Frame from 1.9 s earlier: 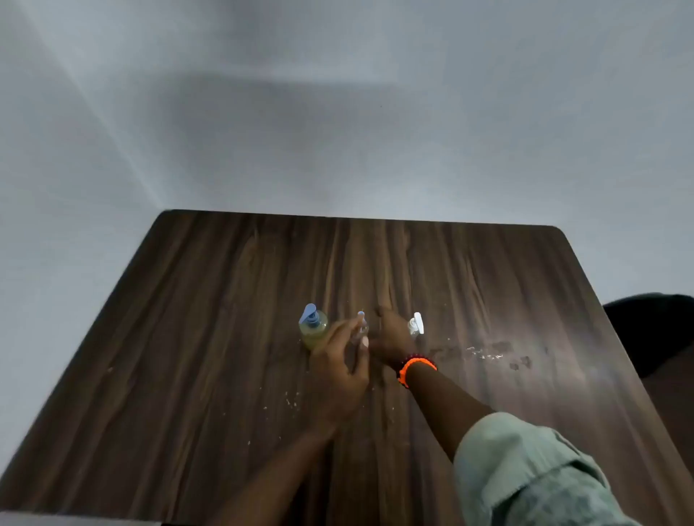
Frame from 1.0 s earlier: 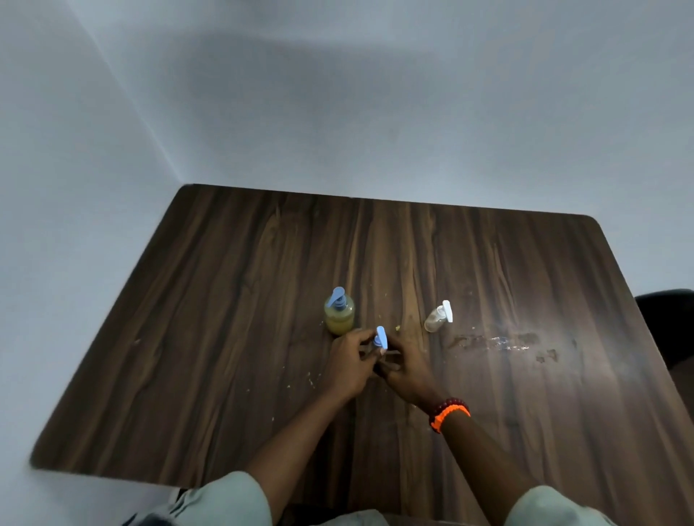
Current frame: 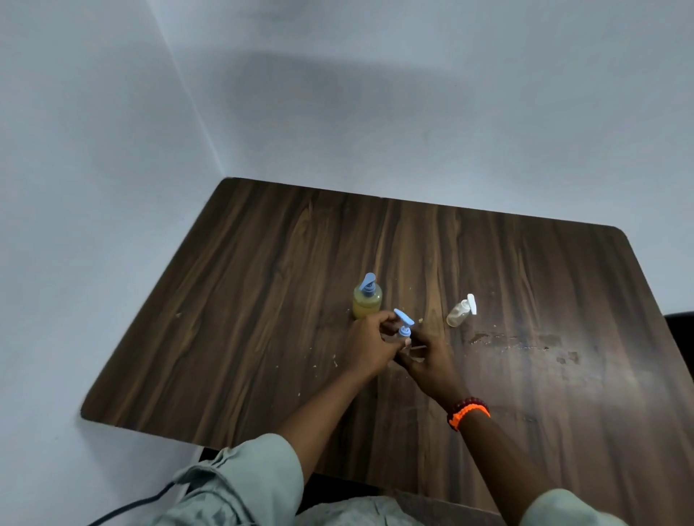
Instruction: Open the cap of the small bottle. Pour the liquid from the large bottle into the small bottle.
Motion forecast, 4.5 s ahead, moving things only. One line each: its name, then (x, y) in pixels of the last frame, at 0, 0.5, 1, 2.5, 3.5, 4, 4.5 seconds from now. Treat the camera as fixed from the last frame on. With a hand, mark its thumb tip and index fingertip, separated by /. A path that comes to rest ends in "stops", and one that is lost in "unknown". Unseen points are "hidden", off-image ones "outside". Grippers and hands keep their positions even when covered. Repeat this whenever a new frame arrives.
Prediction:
small clear bottle: (409, 347) (407, 351) (410, 353) (467, 366) (332, 329) (328, 333) (351, 359)
small blue pump head with tube: (404, 326) (399, 334) (398, 332) (426, 328) (432, 338) stops
large pump bottle of yellow liquid: (367, 298) (367, 298) (367, 298) (367, 298) (367, 298) (377, 318) (393, 382)
left hand: (408, 340)/(404, 322) (410, 343)/(398, 326) (410, 346)/(400, 330) (428, 331)/(408, 338) (351, 337)/(344, 328) (352, 344)/(346, 333) (367, 372)/(367, 355)
right hand: (393, 354)/(394, 330) (390, 359)/(393, 334) (391, 358)/(395, 336) (459, 374)/(463, 362) (360, 326)/(388, 277) (364, 331)/(374, 311) (369, 392)/(396, 367)

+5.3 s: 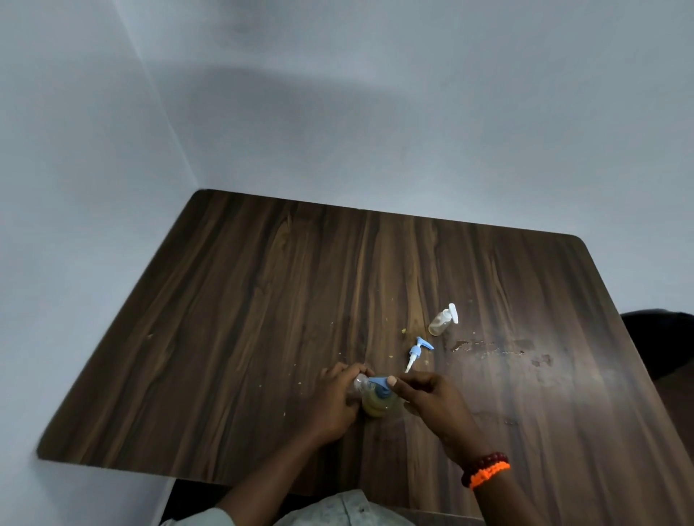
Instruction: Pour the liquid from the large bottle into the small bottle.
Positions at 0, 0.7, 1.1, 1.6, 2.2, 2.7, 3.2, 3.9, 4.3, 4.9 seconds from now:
left hand: (352, 404)/(372, 376) (365, 398)/(376, 383) (362, 399)/(374, 381) (363, 399)/(374, 381) (364, 398)/(377, 378) (362, 396)/(375, 375) stops
right hand: (392, 380)/(386, 380) (389, 380)/(386, 384) (388, 382)/(396, 396) (389, 382)/(397, 398) (392, 381)/(399, 396) (393, 379)/(401, 395) (392, 379)/(400, 396) stops

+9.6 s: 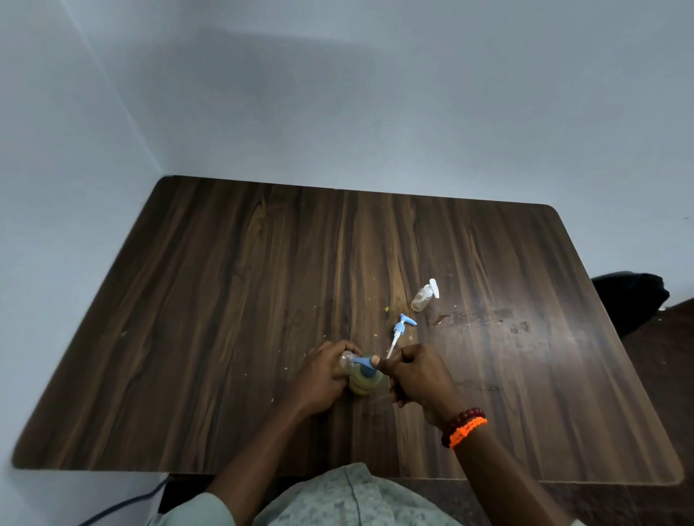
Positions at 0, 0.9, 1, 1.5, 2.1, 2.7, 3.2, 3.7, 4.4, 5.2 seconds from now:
small clear bottle: (344, 363) (346, 363) (346, 363) (348, 364) (351, 356) (427, 354) (442, 372) (440, 377) (392, 338) (374, 307)
large pump bottle of yellow liquid: (365, 376) (366, 376) (366, 377) (366, 376) (376, 372) (477, 419) (481, 441) (482, 444) (430, 397) (408, 355)
left hand: (350, 374)/(359, 361) (353, 371)/(361, 361) (353, 372)/(361, 360) (351, 378)/(361, 358) (372, 369)/(373, 343) (448, 382)/(446, 344) (464, 397)/(463, 357) (462, 401)/(459, 361) (411, 363)/(412, 325) (393, 325)/(391, 293)
right hand: (376, 358)/(384, 376) (376, 357)/(384, 373) (374, 358)/(383, 374) (380, 377)/(395, 347) (365, 380)/(366, 345) (431, 402)/(487, 351) (470, 420)/(500, 366) (442, 433)/(488, 368) (394, 388)/(421, 322) (377, 351)/(397, 282)

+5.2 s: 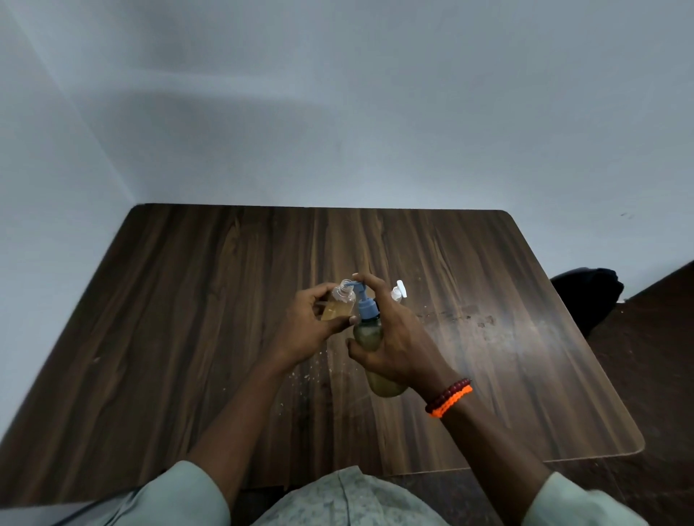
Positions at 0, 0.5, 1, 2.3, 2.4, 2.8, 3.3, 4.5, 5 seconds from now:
left hand: (358, 317)/(354, 288) (357, 321)/(352, 293) (352, 330)/(349, 296) (348, 325)/(343, 291) stops

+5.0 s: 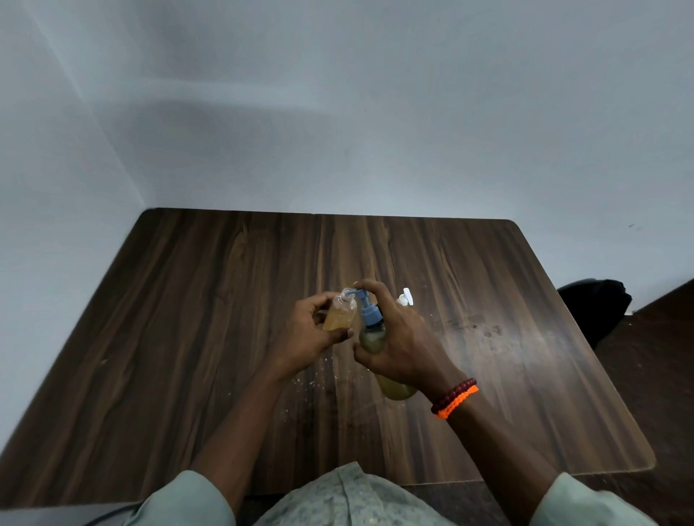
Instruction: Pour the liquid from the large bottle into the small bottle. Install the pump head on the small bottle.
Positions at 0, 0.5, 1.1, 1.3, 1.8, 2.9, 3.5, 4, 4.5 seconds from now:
small clear bottle: (340, 311) (341, 310) (344, 316) (341, 311) (341, 315) (337, 307) (305, 301) (302, 307) (314, 309)
large pump bottle of yellow liquid: (381, 348) (380, 348) (382, 348) (381, 346) (382, 344) (378, 325) (349, 277) (331, 295) (337, 303)
left hand: (354, 331)/(352, 299) (355, 332)/(353, 300) (356, 335)/(354, 302) (355, 332)/(352, 299) (355, 333)/(353, 301) (351, 326)/(347, 295) (322, 321)/(311, 291) (318, 325)/(308, 295) (329, 333)/(318, 298)
right hand: (351, 343)/(359, 286) (351, 343)/(360, 288) (352, 341)/(360, 290) (350, 341)/(361, 287) (352, 340)/(359, 291) (347, 341)/(357, 277) (325, 316)/(333, 287) (307, 328)/(315, 307) (368, 333)/(374, 317)

